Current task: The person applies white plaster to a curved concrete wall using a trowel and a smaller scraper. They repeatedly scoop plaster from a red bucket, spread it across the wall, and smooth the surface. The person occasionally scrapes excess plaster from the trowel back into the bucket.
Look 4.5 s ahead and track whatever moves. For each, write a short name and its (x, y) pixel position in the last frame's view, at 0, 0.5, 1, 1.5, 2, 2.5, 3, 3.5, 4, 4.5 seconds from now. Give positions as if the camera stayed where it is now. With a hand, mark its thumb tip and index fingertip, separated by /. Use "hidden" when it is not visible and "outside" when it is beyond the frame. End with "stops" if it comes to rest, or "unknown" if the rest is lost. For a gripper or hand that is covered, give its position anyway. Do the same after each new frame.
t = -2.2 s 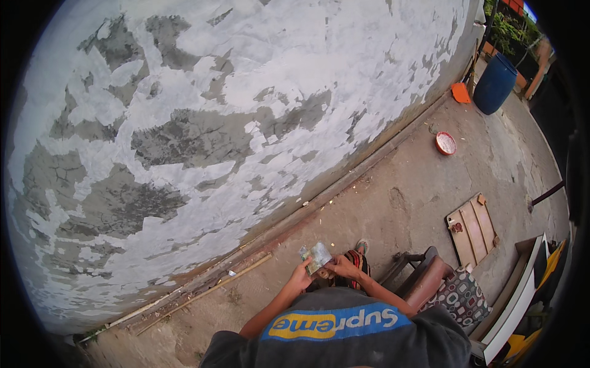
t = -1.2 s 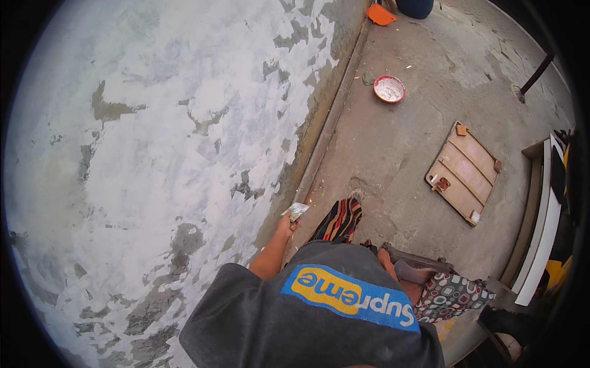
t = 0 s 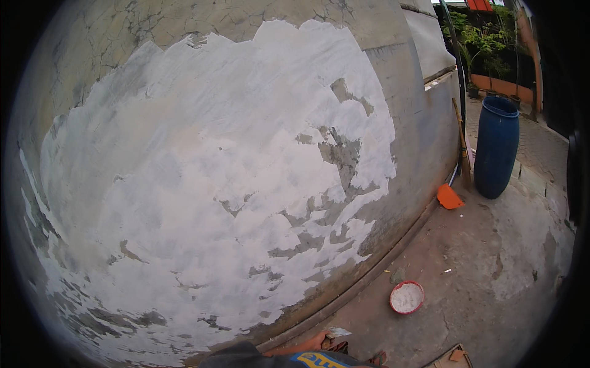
wide rectangular metal scraper blade: (338, 332) (358, 320) (334, 349) (345, 346) (325, 349) (355, 305) (382, 291) (391, 289) (374, 281) (376, 282)
narrow putty knife with wooden handle: (334, 335) (350, 329) hidden hidden hidden (351, 312) (378, 297) (389, 292) (415, 292) (406, 298)
left hand: (328, 331)/(334, 336) (348, 321)/(355, 325) (333, 346)/(328, 349) (337, 343)/(335, 349) (317, 347)/(318, 354) (350, 304)/(353, 310) (378, 292)/(380, 295) (386, 289)/(390, 292) (371, 282)/(372, 283) (373, 282)/(375, 283)
right hand: (368, 363)/(367, 361) (366, 342)/(372, 335) (379, 366)/(385, 364) (399, 357)/(398, 358) (413, 367)/outside (429, 318)/(421, 328) (431, 290)/(432, 295) (392, 297)/(387, 296) (417, 295)/(419, 293) (407, 300)/(409, 299)

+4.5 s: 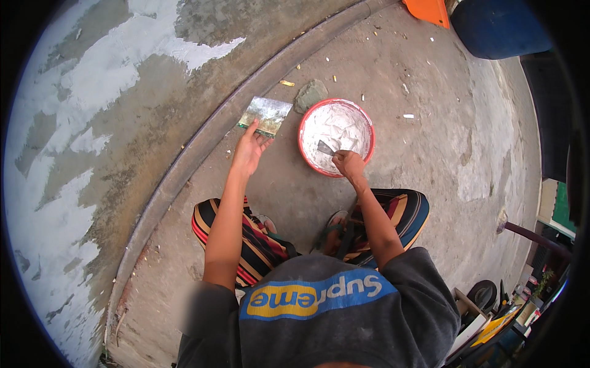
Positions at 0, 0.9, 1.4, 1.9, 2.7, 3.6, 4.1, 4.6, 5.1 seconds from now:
wide rectangular metal scraper blade: (265, 116) (261, 123) (270, 121) (269, 121) (235, 164) (238, 140) (209, 152) (216, 159) (230, 137)
left hand: (256, 119)/(261, 118) (253, 128)/(258, 126) (261, 127)/(268, 125) (260, 126)/(265, 124) (225, 170)/(219, 167) (229, 141)/(227, 144) (203, 155)/(205, 161) (207, 163)/(208, 165) (219, 142)/(219, 149)
right hand: (335, 158)/(337, 155) (343, 147)/(338, 152) (332, 148)/(334, 144) (334, 147)/(329, 153) unknown

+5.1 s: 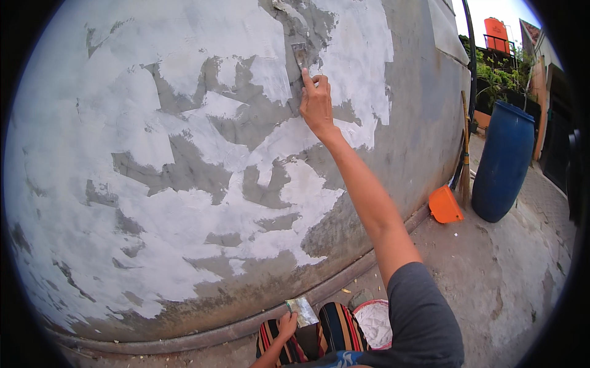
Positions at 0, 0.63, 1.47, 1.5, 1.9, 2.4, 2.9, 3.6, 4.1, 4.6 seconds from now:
wide rectangular metal scraper blade: (302, 312) (297, 284) (359, 227) (362, 224) (359, 110) outside (283, 38) (278, 1) outside outside
narrow putty knife with wooden handle: (303, 66) (302, 293) (218, 262) (215, 257) (159, 170) (182, 166) (182, 168) (187, 167) stops
left hand: (295, 312)/(292, 317) (288, 293)/(294, 285) (231, 273)/(216, 255) (223, 267)/(207, 248) (164, 173)/(175, 188) (185, 168)/(194, 185) (185, 169)/(194, 185) (190, 170)/(195, 184) stops
right hand: (306, 88)/(303, 70) (307, 290)/(305, 282) (359, 232)/(355, 226) (362, 228)/(359, 222) (356, 119)/(355, 118) (301, 7)/outside (304, 44)/(286, 32) (296, 6)/outside outside (287, 7)/outside

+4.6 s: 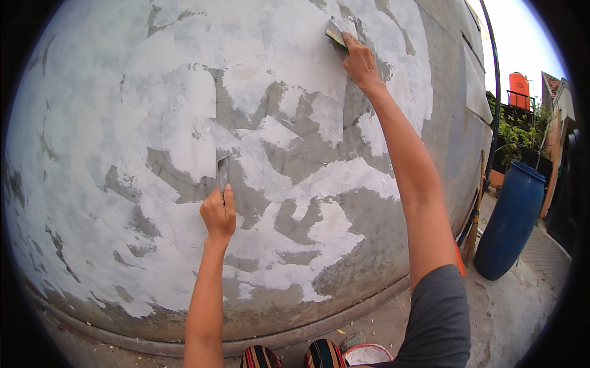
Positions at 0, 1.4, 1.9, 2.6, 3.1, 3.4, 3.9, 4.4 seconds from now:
wide rectangular metal scraper blade: (336, 35) (352, 26) (392, 38) (355, 8) (373, 11) (355, 7) outside outside
right hand: (350, 50)/(344, 31) (358, 43)/(356, 35) (391, 47)/(397, 41) (362, 17)/(360, 7) (374, 22)/(376, 14) (356, 21)/(357, 14) (346, 6)/outside (336, 8)/outside

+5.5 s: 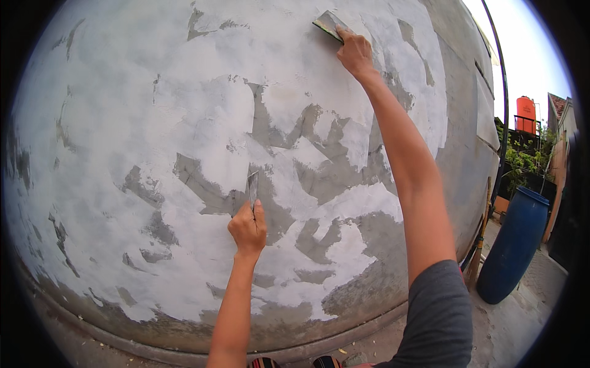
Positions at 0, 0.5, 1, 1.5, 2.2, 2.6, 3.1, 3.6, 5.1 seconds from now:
wide rectangular metal scraper blade: (331, 26) (385, 27) (341, 17) (416, 94) (368, 102) (414, 94) (412, 95) (412, 99) (422, 96)
narrow putty knife with wooden handle: (254, 197) (254, 198) (259, 198) (251, 198) (241, 198) (243, 197) (244, 197) (244, 198) (237, 198)
left hand: (257, 201)/(255, 216) (257, 202)/(256, 214) (261, 203)/(260, 213) (255, 203)/(255, 214) (247, 203)/(248, 216) (248, 201)/(248, 215) (248, 202)/(249, 214) (249, 203)/(248, 216) (244, 201)/(246, 217)
right hand: (345, 41)/(337, 27) (387, 39)/(391, 32) (350, 28)/(344, 15) (417, 102)/(415, 101) (374, 117)/(374, 103) (418, 101)/(417, 99) (417, 102)/(416, 98) (414, 108)/(416, 98) (425, 106)/(424, 96)

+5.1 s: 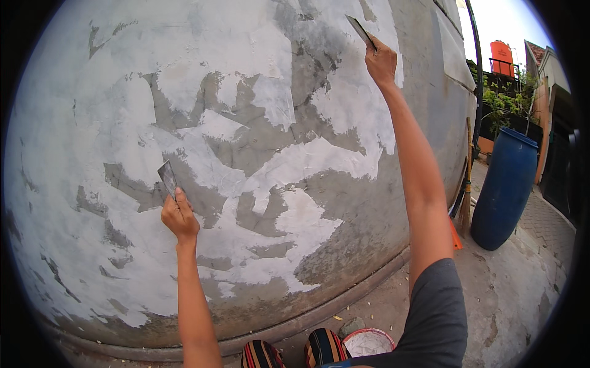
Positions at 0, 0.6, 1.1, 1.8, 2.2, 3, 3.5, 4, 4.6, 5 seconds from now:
wide rectangular metal scraper blade: (361, 32) (368, 28) (339, 67) (305, 31) (323, 3) (335, 30) (311, 54) (306, 95) (320, 45) (318, 47)
right hand: (367, 42)/(364, 32) (379, 37)/(376, 27) (357, 80)/(345, 65) (317, 50)/(306, 32) (340, 10)/outside (353, 42)/(339, 26) (332, 69)/(314, 50) (324, 116)/(309, 91) (338, 64)/(324, 46) (335, 62)/(321, 43)

